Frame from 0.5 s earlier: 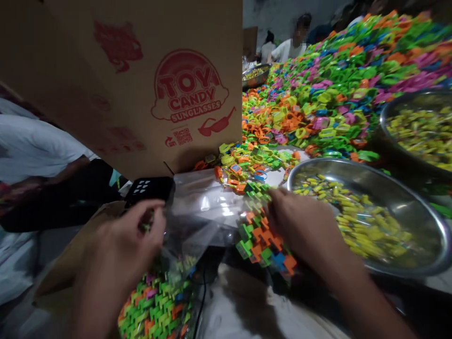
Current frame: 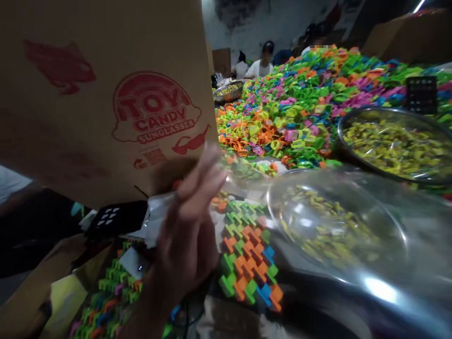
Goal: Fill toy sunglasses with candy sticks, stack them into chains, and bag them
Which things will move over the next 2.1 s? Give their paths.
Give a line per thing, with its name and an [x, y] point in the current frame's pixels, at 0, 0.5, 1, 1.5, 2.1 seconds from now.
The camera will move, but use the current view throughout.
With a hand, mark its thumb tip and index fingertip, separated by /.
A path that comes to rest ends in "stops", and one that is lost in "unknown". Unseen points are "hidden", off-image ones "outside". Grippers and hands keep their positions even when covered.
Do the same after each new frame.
stack of colorful toy sunglasses: [249, 254] [249, 254] [246, 259] [241, 285] [231, 281]
clear plastic bag: [339, 235] [249, 249] [246, 241] [245, 259] [236, 248]
left hand: [205, 222]/[226, 194] [201, 240]/[194, 221] [218, 209]/[223, 205] [212, 245]/[224, 238] [216, 229]/[218, 244]

